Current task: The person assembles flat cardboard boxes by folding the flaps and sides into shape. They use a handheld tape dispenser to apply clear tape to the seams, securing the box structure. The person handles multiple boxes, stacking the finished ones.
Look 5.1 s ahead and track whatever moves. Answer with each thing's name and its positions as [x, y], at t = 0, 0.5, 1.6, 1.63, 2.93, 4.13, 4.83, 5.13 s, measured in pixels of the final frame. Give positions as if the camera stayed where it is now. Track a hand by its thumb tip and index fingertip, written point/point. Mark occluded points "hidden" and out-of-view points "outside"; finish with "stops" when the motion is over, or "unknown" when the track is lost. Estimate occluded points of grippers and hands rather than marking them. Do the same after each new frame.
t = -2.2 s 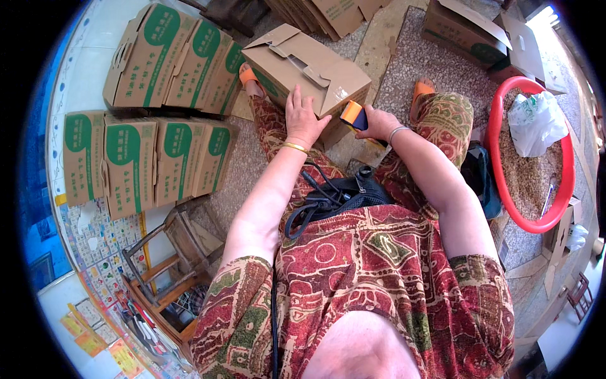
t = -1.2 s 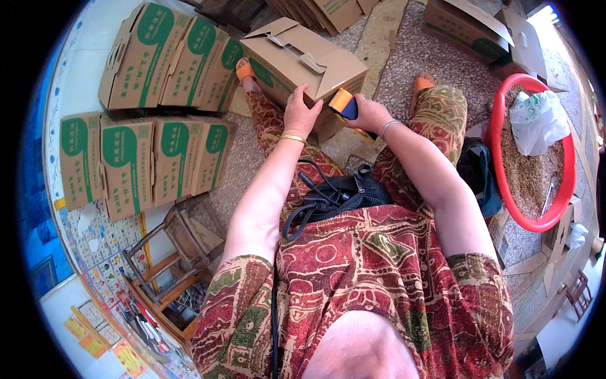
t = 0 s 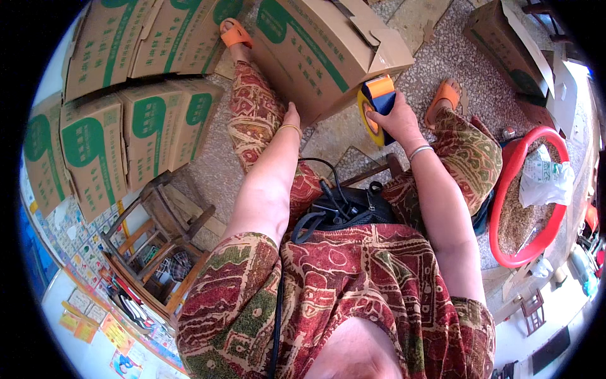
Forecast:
brown cardboard box with green print: [322, 52] [332, 59] [370, 61] [366, 61] [416, 124] stops
blue and orange tape dispenser: [378, 109] [382, 110] [379, 96] [375, 96] [380, 93] [341, 96] [335, 128] [335, 130]
red-handled scissors: hidden hidden hidden hidden [431, 161] [431, 161] [406, 169] [404, 171]
left hand: [290, 101]/[295, 110] [298, 111]/[309, 115] [288, 90]/[309, 91] [287, 89]/[308, 90] [364, 89]/[366, 77] [310, 88]/[320, 85] [299, 127]/[312, 127] [302, 132]/[312, 133]
right hand: [369, 113]/[394, 95] [374, 109]/[399, 95] [384, 96]/[401, 73] [385, 99]/[401, 74] [395, 98]/[403, 72] [409, 159]/[409, 151] [398, 166]/[403, 159] [395, 167]/[398, 163]

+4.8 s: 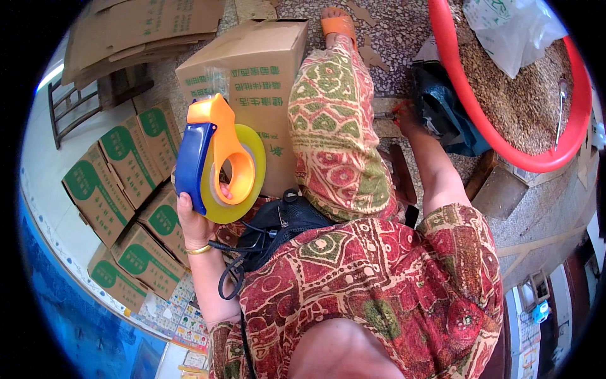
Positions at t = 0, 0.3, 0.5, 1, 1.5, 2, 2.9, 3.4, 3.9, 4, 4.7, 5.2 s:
blue and orange tape dispenser: [220, 159] [217, 163] [216, 163] [220, 168] [224, 167] [224, 143] [232, 113] [235, 124] [233, 127] [234, 127] [239, 122] [238, 117]
red-handled scissors: [392, 116] [390, 120] [391, 124] [393, 129] [396, 134] [400, 142] [310, 150] [252, 133] [249, 151] [242, 149] [239, 154] [368, 34]
left hand: [174, 190]/[208, 171] [173, 195]/[209, 176] [170, 197]/[206, 177] [178, 207]/[208, 179] [195, 210]/[214, 174] [197, 173]/[213, 148] [215, 135]/[228, 108] [219, 151]/[229, 119] [216, 155]/[226, 122] [217, 155]/[225, 121] [222, 149]/[230, 119] [208, 144]/[220, 119]
right hand: [398, 115]/[398, 106] [395, 119]/[396, 113] [402, 125]/[403, 119] [404, 121]/[405, 121] [406, 122]/[410, 121] [405, 117]/[396, 119] [377, 56]/[344, 50] [295, 52]/[333, 65] [285, 67]/[326, 70] [271, 70]/[309, 69] [256, 83]/[302, 76] [369, 12]/[371, 23]

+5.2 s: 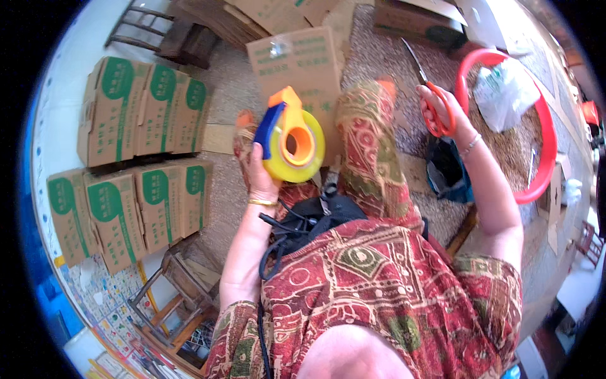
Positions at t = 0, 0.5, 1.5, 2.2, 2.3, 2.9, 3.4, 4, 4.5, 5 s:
brown cardboard box with green print: [301, 85] [301, 85] [301, 85] [301, 85] [301, 85] [301, 85] [293, 100] [301, 113] [301, 122] [310, 126]
blue and orange tape dispenser: [289, 136] [290, 134] [291, 118] [388, 29] [397, 32] [418, 125] [417, 180] [416, 179] hidden hidden
red-handled scissors: [429, 93] [404, 172] [403, 164] [407, 171] [407, 172] [411, 180] hidden hidden hidden hidden
left hand: [253, 145]/[270, 133] [241, 141]/[271, 139] [249, 135]/[262, 121] [382, 116]/[348, 55] [396, 124]/[359, 53] [262, 66]/[254, 51] [270, 53]/[264, 41] [282, 72]/[279, 56] [287, 87]/[286, 66] [294, 95]/[296, 72]
right hand: [420, 90]/[417, 100] [397, 172]/[406, 174] [397, 173]/[400, 171] [385, 113]/[380, 68] [397, 99]/[390, 68] [419, 132]/[421, 120] [402, 194]/[409, 179] [410, 117]/[412, 112] [294, 69]/[285, 66] [313, 99]/[306, 93]

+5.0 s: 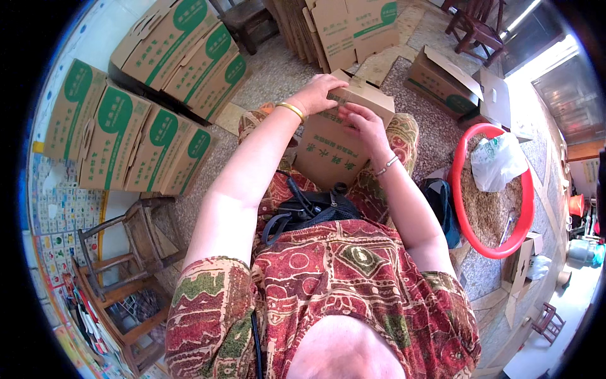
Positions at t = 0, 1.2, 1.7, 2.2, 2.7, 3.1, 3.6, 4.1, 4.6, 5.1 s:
brown cardboard box with green print: [341, 135] [300, 110] [319, 95] [333, 100] [337, 81] [367, 98] [378, 104] [378, 115] [404, 112] [389, 103]
left hand: [335, 102]/[346, 84] [276, 80]/[266, 63] [251, 75]/[239, 66] [250, 104]/[245, 98] [264, 111]/[265, 103] [292, 123]/[288, 106] [301, 125]/[297, 106] [298, 117]/[292, 101] [286, 113]/[283, 102] [255, 123]/[247, 112]
right hand: [351, 114]/[346, 106] [324, 190]/[319, 174] [363, 124]/[362, 113] [377, 127]/[374, 110] [381, 126]/[377, 103] [390, 157]/[388, 127] [386, 178]/[385, 146] [359, 172]/[362, 138] [327, 149]/[321, 82] [350, 135]/[341, 108]

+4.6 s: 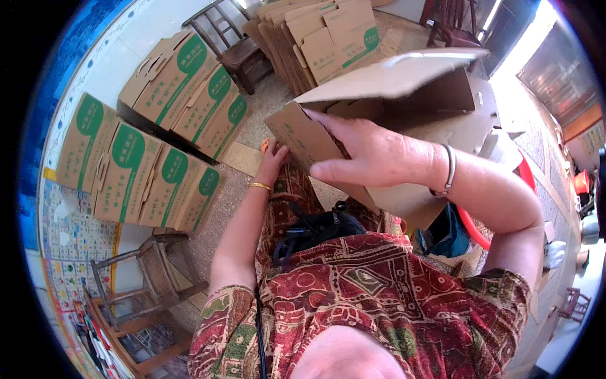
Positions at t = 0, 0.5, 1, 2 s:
brown cardboard box with green print: [388, 133] [365, 129] [376, 111] [307, 81]
left hand: [287, 147]/[284, 136] [258, 158]/[251, 148] [369, 140]/[362, 106] [165, 101]/[190, 122]
right hand: [318, 174]/[309, 116] [339, 160]/[330, 137] [343, 150]/[333, 137] [487, 79]/[478, 65]

